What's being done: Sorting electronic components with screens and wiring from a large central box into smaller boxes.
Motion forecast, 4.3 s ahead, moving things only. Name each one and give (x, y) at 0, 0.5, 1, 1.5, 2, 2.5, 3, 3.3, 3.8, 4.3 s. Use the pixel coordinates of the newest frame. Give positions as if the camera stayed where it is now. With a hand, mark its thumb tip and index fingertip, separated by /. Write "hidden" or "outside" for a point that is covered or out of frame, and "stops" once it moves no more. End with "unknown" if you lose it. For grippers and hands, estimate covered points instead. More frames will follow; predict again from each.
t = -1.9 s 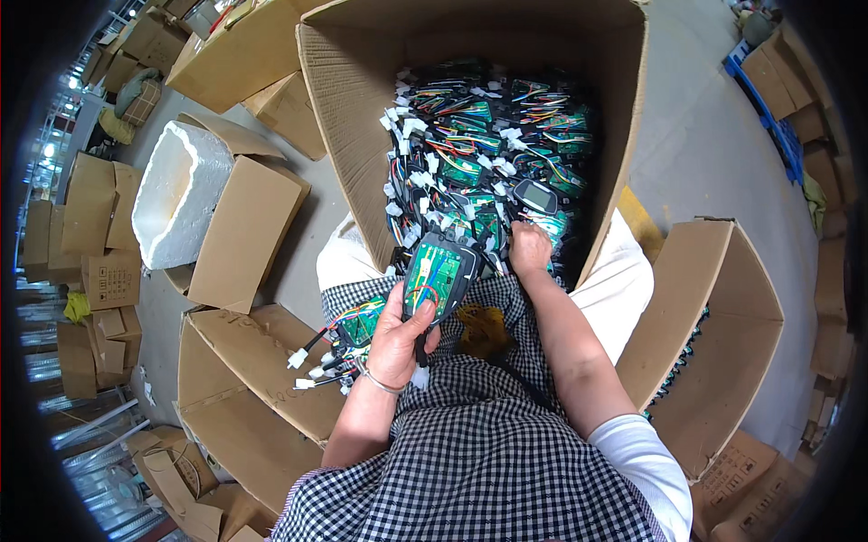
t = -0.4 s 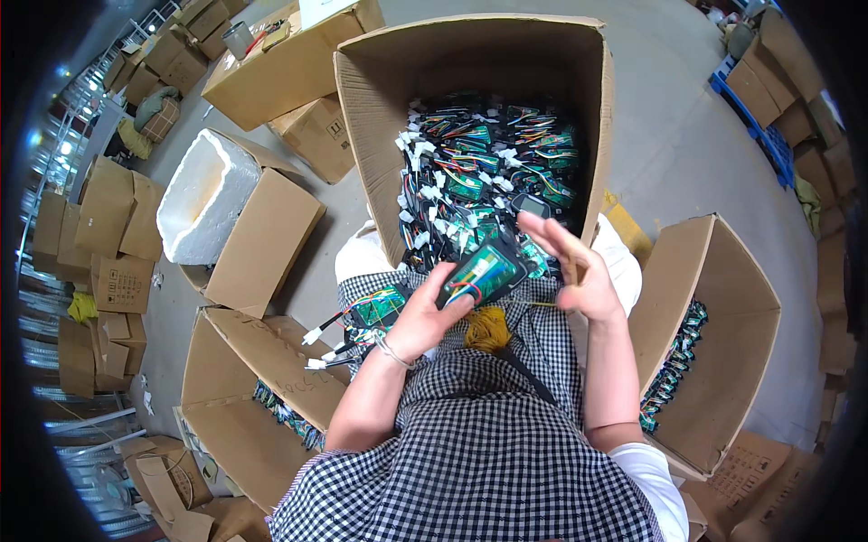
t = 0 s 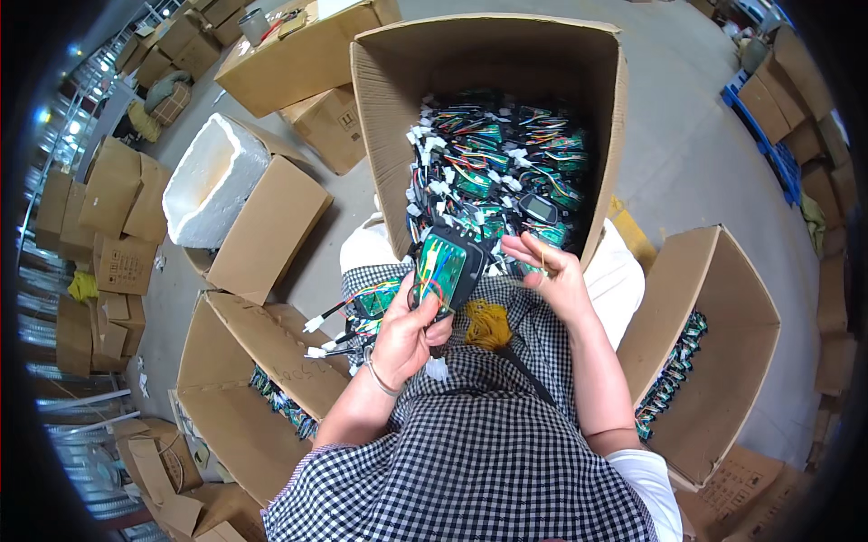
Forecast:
bundle of wired display modules: (446, 271) (400, 310) (396, 323) (389, 339) (394, 353) (389, 364) (372, 348) (362, 352) (404, 314) (648, 321)
stack of wired green circuit modules: (373, 304) (373, 304) (396, 352) (391, 355) (394, 367) (391, 375) (374, 362) (366, 366) (402, 328) (626, 326)
yellow rubber band: (544, 264) (391, 306) hidden hidden hidden hidden hidden hidden hidden hidden
left hand: (443, 301)/(444, 273) (392, 339)/(384, 303) (382, 335)/(373, 313) (375, 375)/(364, 347) (387, 389)/(374, 323) (397, 399)/(369, 339) (391, 388)/(338, 321) (383, 389)/(319, 320) (419, 356)/(411, 274) (558, 367)/(521, 232)
right hand: (520, 278)/(522, 227) (553, 242)/(542, 233) (419, 345)/(427, 298) (421, 335)/(426, 299) (421, 344)/(403, 318) (391, 330)/(396, 310) (403, 319)/(403, 297) (394, 378)/(380, 302) (401, 386)/(442, 274) (641, 355)/(650, 296)

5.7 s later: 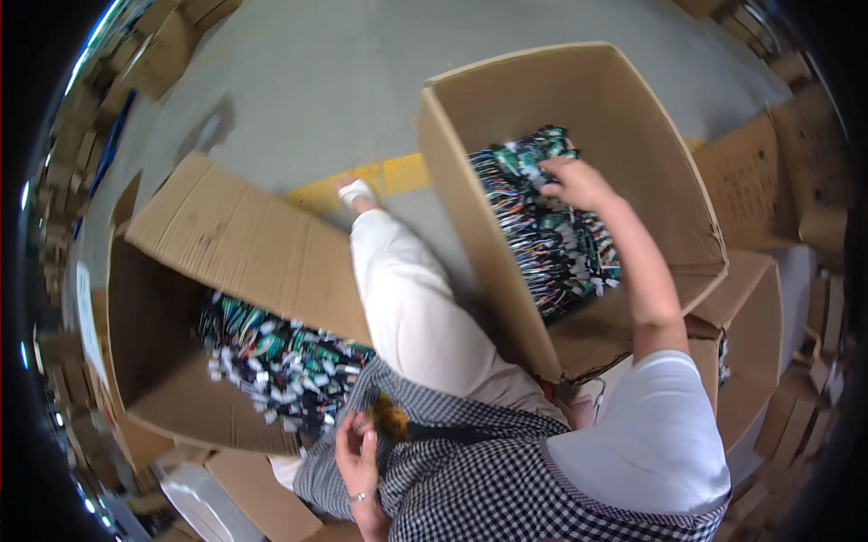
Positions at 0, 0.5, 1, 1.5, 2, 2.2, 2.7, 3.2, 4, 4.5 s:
pair of wired display modules: hidden hidden hidden hidden hidden hidden (341, 333) (363, 307) (325, 389) (323, 393)
left hand: (372, 433)/(350, 412) (322, 458)/(303, 443) (343, 448)/(335, 438) (355, 438)/(348, 428) (369, 439)/(364, 430) (373, 440)/(365, 431) (315, 439)/(303, 423) (278, 400)/(270, 389) (346, 405)/(288, 370) (275, 385)/(316, 369)
right hand: (544, 192)/(541, 166) (506, 138)/(502, 121) (536, 229)/(530, 218) (542, 213)/(532, 203) (516, 196)/(504, 189) (516, 203)/(505, 192) (524, 153)/(510, 139) (381, 330)/(364, 305) (309, 383)/(299, 368) (290, 380)/(277, 372)

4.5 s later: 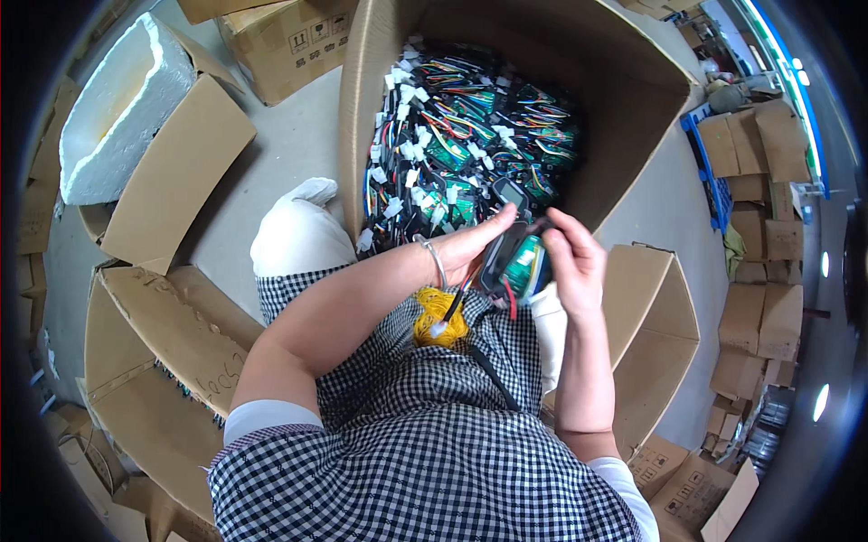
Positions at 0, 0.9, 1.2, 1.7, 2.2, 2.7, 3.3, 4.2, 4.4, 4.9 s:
pair of wired display modules: (515, 263) (510, 217) (500, 180) (492, 222) (514, 244) (503, 234) (499, 214) (478, 270) (428, 250) (407, 220)
yellow rubber band: hidden hidden (427, 296) (483, 276) (515, 279) (560, 282) (549, 240) (483, 270) hidden hidden
left hand: (503, 205)/(530, 246) (514, 224)/(508, 212) (496, 182)/(500, 178) (489, 221)/(488, 225) (497, 236)/(508, 235) (491, 236)/(490, 232) (468, 204)/(485, 204) (466, 269)/(451, 246) (429, 259)/(419, 238) (408, 233)/(400, 215)
right hand: (543, 233)/(541, 214) (552, 208)/(560, 194) (446, 301)/(446, 295) (494, 280)/(499, 270) (535, 267)/(535, 252) (564, 295)/(570, 211) (555, 243)/(559, 199) (530, 245)/(531, 204) (539, 220)/(540, 202) (502, 211)/(513, 199)

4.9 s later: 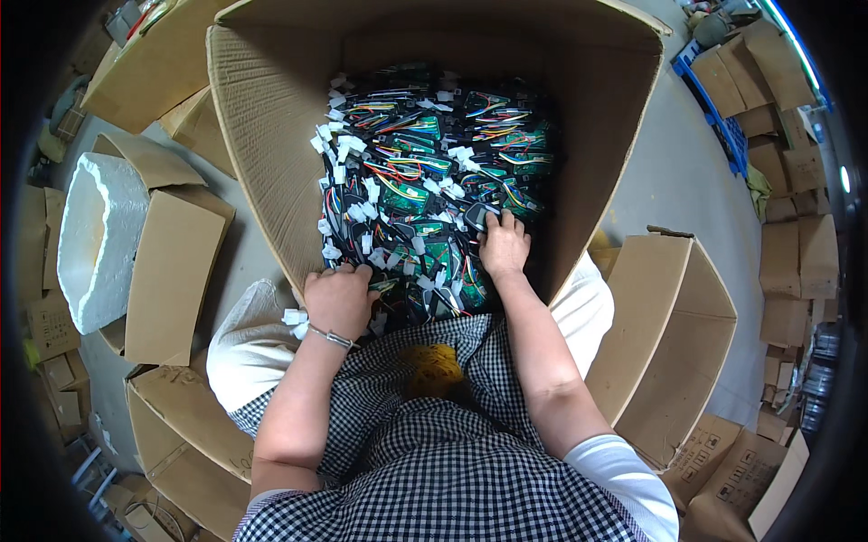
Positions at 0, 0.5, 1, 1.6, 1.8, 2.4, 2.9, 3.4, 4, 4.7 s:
black display module with gray screen: (483, 217) (481, 216) (502, 212) (499, 221) (485, 233) (425, 301) (394, 284) (453, 323) (445, 304) (453, 302)
wired green circuit module: (437, 260) (429, 283) (366, 224) (363, 213) (371, 213) (435, 264) (409, 252) (463, 291) (460, 270) (464, 273)
yellow rubber band: hidden hidden hidden hidden hidden hidden (452, 340) (477, 339) (525, 334) (525, 295)
left hand: (374, 299)/(363, 283) (430, 313)/(428, 248) (367, 235)/(377, 218) (351, 232)/(373, 219) (372, 232)/(378, 221) (445, 316)/(449, 296) (417, 296)/(422, 274) (459, 332)/(464, 326) (456, 315)/(452, 305) (448, 324)/(448, 297)
right hand: (483, 235)/(492, 219) (482, 223)/(488, 212) (519, 240)/(523, 226) (500, 244)/(510, 230) (508, 245)/(509, 238) (497, 285)/(498, 270) (456, 337)/(457, 336) (509, 306)/(502, 295) (578, 341)/(553, 254) (504, 316)/(498, 261)

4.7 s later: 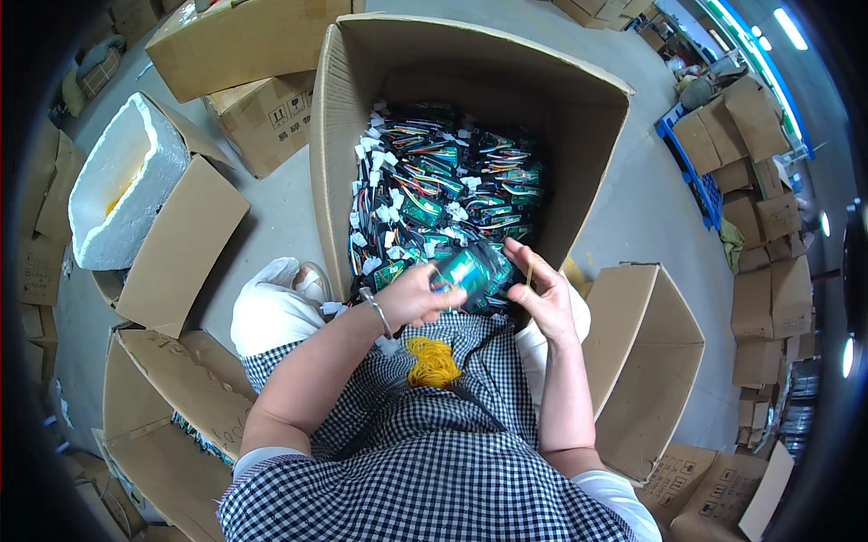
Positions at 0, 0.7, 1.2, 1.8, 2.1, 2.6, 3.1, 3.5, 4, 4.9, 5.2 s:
black display module with gray screen: (475, 272) (394, 262) hidden hidden hidden hidden hidden hidden hidden hidden hidden
wired green circuit module: (471, 272) (394, 262) hidden hidden hidden hidden hidden hidden hidden hidden hidden
pair of wired display modules: hidden hidden (406, 151) (488, 261) (482, 294) (471, 281) (450, 247) (443, 236) (447, 243) (479, 274) (459, 245)
yellow rubber band: hidden hidden hidden hidden hidden hidden hidden hidden (436, 344) (480, 301) (501, 281)
left hand: (462, 301)/(460, 284) (399, 276)/(383, 252) (409, 258)/(404, 228) (457, 280)/(474, 232) (444, 247)/(481, 245) (470, 297)/(487, 291) (452, 263)/(448, 254) (449, 255)/(446, 244) (450, 259)/(447, 255) (470, 286)/(480, 276) (460, 257)/(468, 250)
right hand: (512, 290)/(506, 252) (461, 176)/(469, 149) (421, 166)/(395, 166) (503, 261)/(509, 205) (506, 299)/(508, 235) (487, 281)/(488, 246) (491, 270)/(491, 253) (440, 342)/(444, 339) (436, 343)/(437, 339) (521, 303)/(509, 277) (545, 315)/(526, 294)

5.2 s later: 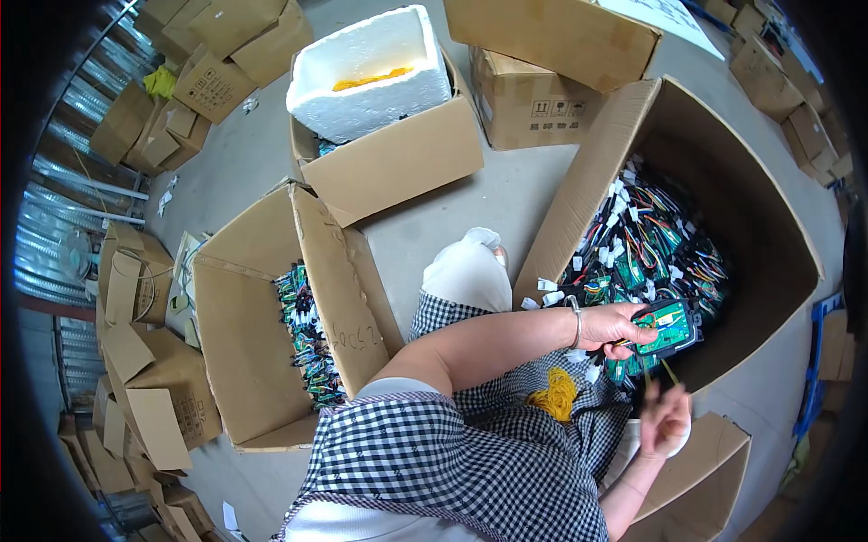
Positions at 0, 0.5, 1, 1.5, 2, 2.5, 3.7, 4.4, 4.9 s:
pair of wired display modules: (665, 327) (666, 354) (620, 338) (614, 240) (596, 261) stops
pair of wired display modules: hidden hidden hidden (645, 282) (642, 347) (631, 380) (648, 323) (643, 364) (652, 322)
yellow rubber band: hidden hidden hidden hidden hidden hidden (571, 384) (595, 385) (616, 387)
left hand: (657, 335)/(660, 332) (637, 365)/(647, 353) (608, 352)/(607, 326) (600, 271)/(609, 244) (630, 339)/(667, 324) (638, 342)/(630, 346) (646, 334)/(639, 324) (640, 360)/(646, 357) (647, 325)/(648, 328)
right hand: (669, 419)/(669, 394) (680, 349)/(662, 343) (689, 333)/(690, 323) (637, 272)/(652, 260) (665, 340)/(658, 321) (638, 418)/(650, 395) (579, 386)/(582, 386) (662, 389)/(664, 381) (615, 413)/(609, 406)

